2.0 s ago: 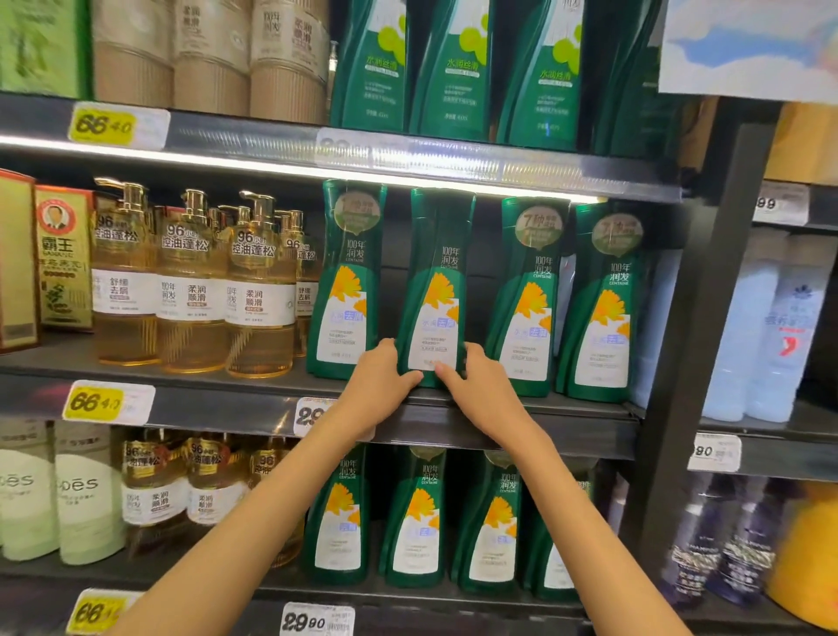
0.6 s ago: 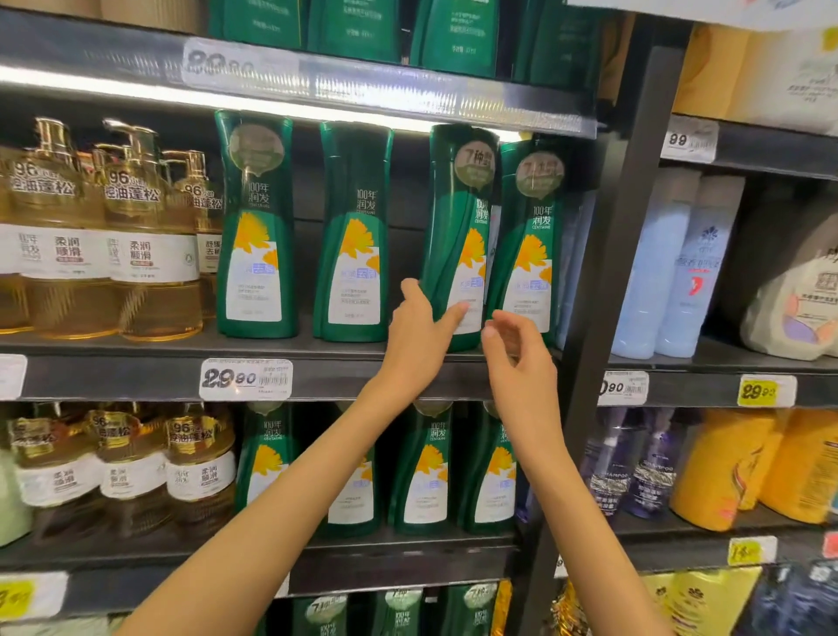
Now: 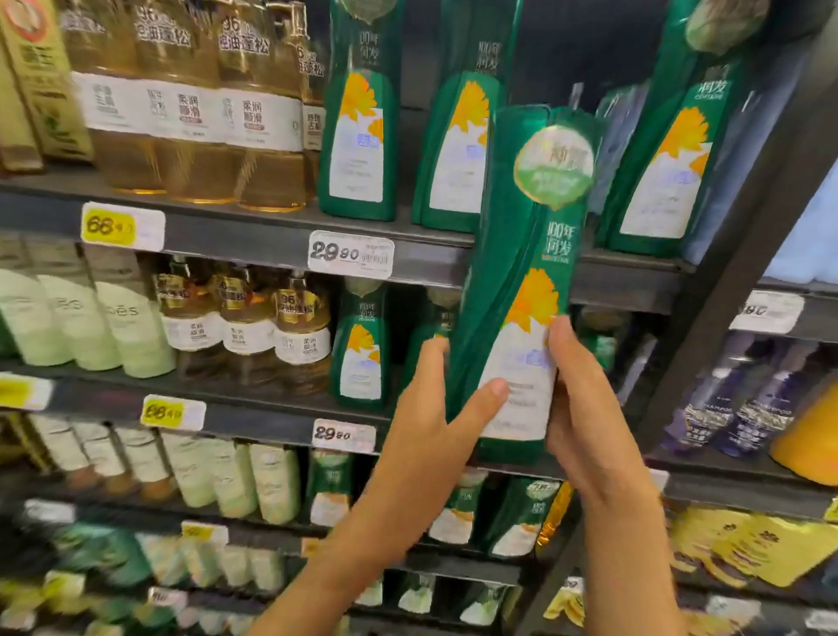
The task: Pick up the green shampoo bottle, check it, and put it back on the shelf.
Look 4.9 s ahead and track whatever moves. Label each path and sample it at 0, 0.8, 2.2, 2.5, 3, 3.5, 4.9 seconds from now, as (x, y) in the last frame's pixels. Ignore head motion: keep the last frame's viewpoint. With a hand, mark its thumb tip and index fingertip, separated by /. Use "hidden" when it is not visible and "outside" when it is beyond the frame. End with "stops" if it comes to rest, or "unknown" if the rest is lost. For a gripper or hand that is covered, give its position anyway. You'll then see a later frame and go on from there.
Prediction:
green shampoo bottle with yellow flower label: (524, 286) (279, 444) (297, 489) (293, 477) (270, 522) (269, 558) (607, 123)
left hand: (510, 379)/(499, 341) (336, 552)/(198, 481) (287, 567)/(301, 568) (299, 548)/(300, 492) (295, 598)/(288, 538) (258, 590)/(288, 557) (579, 207)/(558, 186)
right hand: (545, 333)/(495, 316) (274, 448)/(272, 423) (299, 451)/(278, 446) (291, 468)/(293, 438) (263, 510)/(269, 491) (258, 505)/(273, 526) (598, 136)/(580, 164)

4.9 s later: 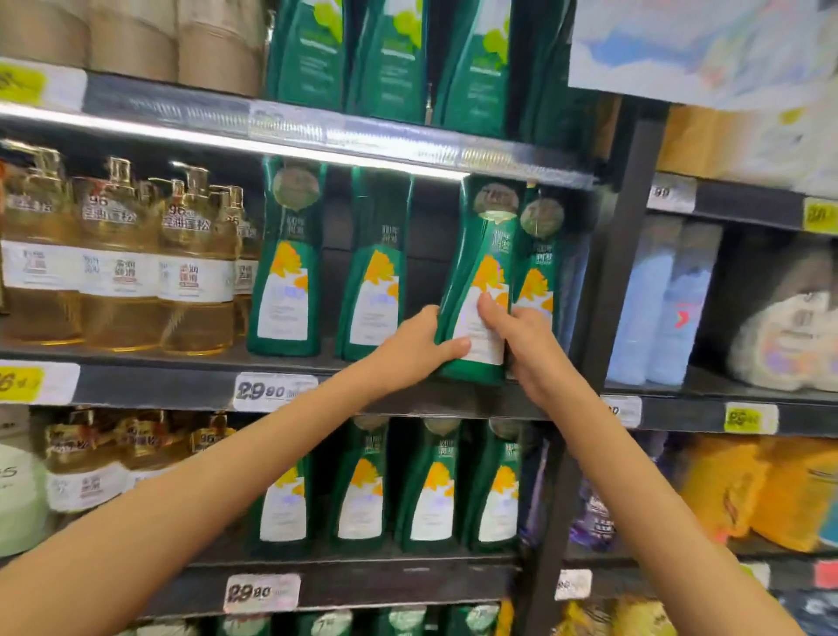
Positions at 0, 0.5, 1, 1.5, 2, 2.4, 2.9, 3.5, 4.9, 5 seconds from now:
green shampoo bottle with yellow flower label: (481, 281) (472, 271) (463, 271) (462, 271) (441, 380) stops
green shampoo bottle with yellow flower label: (538, 269) (538, 269) (538, 269) (538, 269) (538, 269) (538, 269) (537, 278) (539, 278) (551, 405) (548, 472)
left hand: (470, 340)/(454, 322) (459, 349)/(437, 304) (449, 345)/(422, 308) (451, 346)/(421, 315) (448, 353)/(438, 320) (524, 327)/(498, 283) (525, 333)/(498, 286) (507, 338)/(485, 285) (549, 467)/(527, 407) (544, 540)/(525, 479)
right hand: (474, 291)/(468, 305) (461, 301)/(460, 304) (458, 338)/(468, 323) (458, 339)/(471, 327) (469, 350)/(478, 335) (552, 369)/(533, 359) (579, 373)/(567, 362) (577, 374)/(564, 364) (578, 426)/(530, 424) (579, 478)/(524, 462)

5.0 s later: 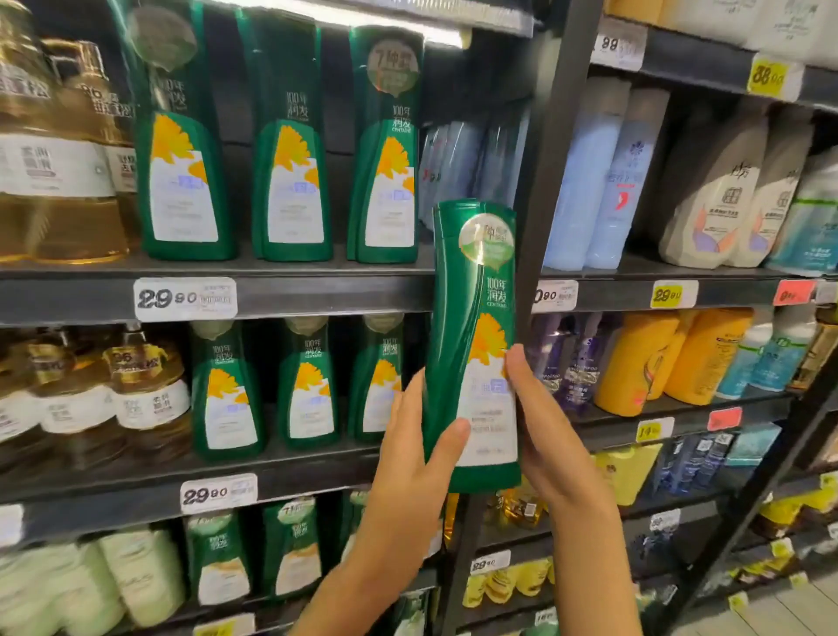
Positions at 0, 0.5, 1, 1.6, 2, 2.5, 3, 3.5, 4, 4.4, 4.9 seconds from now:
green shampoo bottle with yellow flower label: (474, 348) (381, 459) (324, 459) (309, 484) (313, 472) (281, 505) (224, 518) (245, 609) (280, 481) (417, 309) (463, 202)
left hand: (473, 413)/(456, 361) (358, 535)/(347, 482) (350, 556)/(308, 481) (274, 568)/(280, 520) (320, 571)/(317, 530) (282, 564)/(292, 540) (253, 587)/(241, 526) (240, 603)/(286, 595) (297, 545)/(304, 500) (424, 380)/(410, 338) (459, 247)/(449, 233)
right hand: (507, 353)/(458, 347) (380, 453)/(364, 439) (295, 444)/(303, 443) (316, 447)/(304, 435) (306, 431)/(316, 432) (288, 494)/(285, 454) (237, 573)/(232, 489) (247, 515)/(276, 552) (300, 544)/(289, 483) (429, 363)/(416, 340) (472, 224)/(455, 235)

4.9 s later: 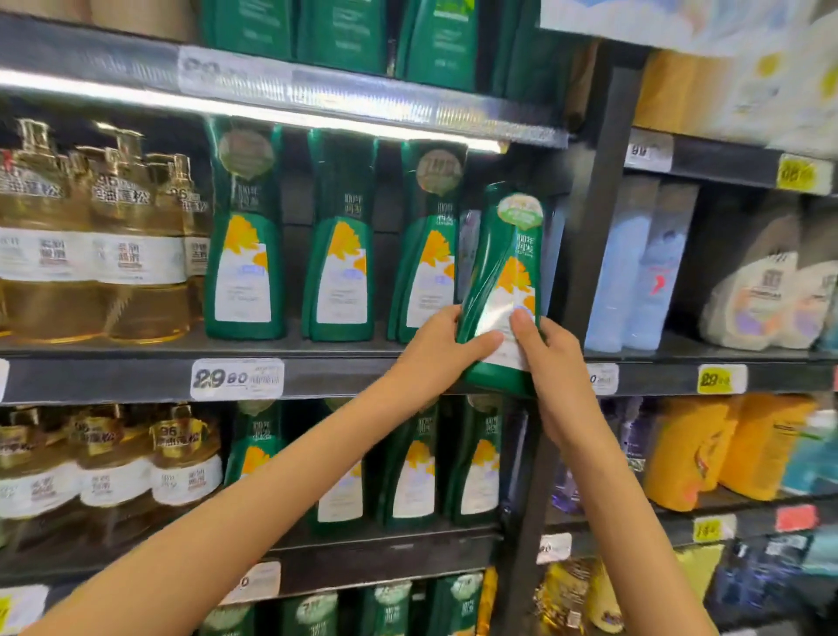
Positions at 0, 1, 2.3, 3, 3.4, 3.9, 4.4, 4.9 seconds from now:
green shampoo bottle with yellow flower label: (428, 243) (428, 243) (428, 243) (426, 297) (437, 309) (449, 326) (435, 342) (445, 250)
green shampoo bottle with yellow flower label: (507, 291) (500, 250) stops
left hand: (502, 332)/(490, 315) (491, 302)/(486, 276) (491, 312)/(474, 292) (425, 291)/(391, 288) (448, 303)/(407, 296) (450, 315)/(413, 309) (430, 368)/(398, 341) (422, 308)/(410, 267)
right hand: (514, 309)/(495, 318) (487, 279)/(506, 266) (494, 328)/(515, 301) (482, 346)/(495, 313) (490, 355)/(500, 326) (474, 327)/(428, 345) (441, 365)/(419, 359) (441, 298)/(434, 291)

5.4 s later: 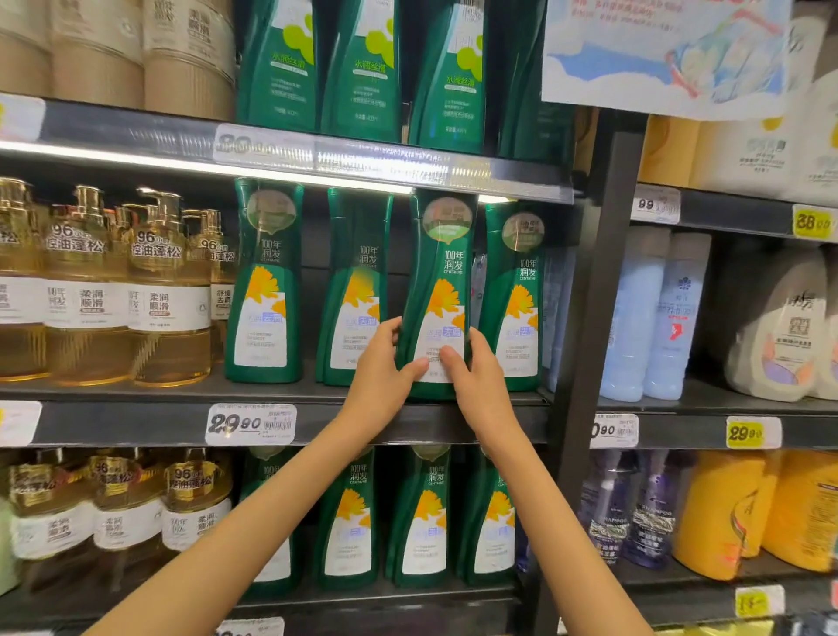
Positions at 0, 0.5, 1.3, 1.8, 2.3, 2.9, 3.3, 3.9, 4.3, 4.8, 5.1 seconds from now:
green shampoo bottle with yellow flower label: (492, 522) (492, 522) (492, 522) (492, 522) (492, 522) (496, 503) (481, 511) (484, 527) (487, 547) (478, 541) (475, 544)
left hand: (426, 361)/(411, 319) (428, 365)/(404, 327) (433, 363)/(402, 322) (422, 371)/(409, 351) (485, 544)/(473, 495) (492, 520)/(463, 469) (486, 558)/(470, 515) (489, 589)/(476, 533) (485, 602)/(494, 555) (440, 615)/(463, 598) (402, 610)/(424, 593)
right hand: (443, 343)/(454, 321) (450, 379)/(469, 344) (461, 373)/(470, 349) (475, 382)/(467, 362) (522, 547)/(506, 532) (573, 579)/(556, 563) (571, 601)/(556, 583) (529, 628)/(513, 613) (510, 612)/(488, 619) (489, 556)/(479, 580) (490, 552)/(479, 577)

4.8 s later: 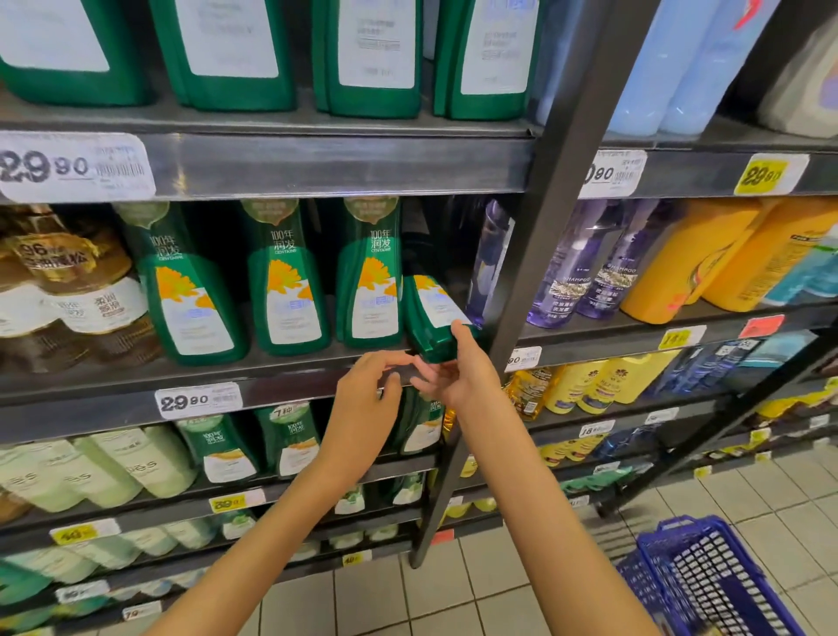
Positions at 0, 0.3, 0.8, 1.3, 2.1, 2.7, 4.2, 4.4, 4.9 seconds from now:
green shampoo bottle with yellow flower label: (433, 307) (430, 311) (427, 310) (420, 341) (440, 443) (435, 462) (377, 492) (364, 501) (359, 558)
left hand: (393, 371)/(416, 357) (355, 369)/(377, 355) (341, 375)/(366, 363) (378, 371)/(398, 377) (422, 490)/(440, 453) (459, 513)/(439, 489) (386, 554)/(369, 504) (380, 572)/(360, 522) (365, 586)/(364, 559)
right hand: (445, 319)/(435, 339) (446, 316)/(434, 337) (435, 324)/(429, 340) (422, 384)/(421, 375) (482, 424)/(433, 426) (413, 441)/(409, 424) (397, 534)/(375, 492) (385, 534)/(362, 504) (367, 545)/(346, 553)

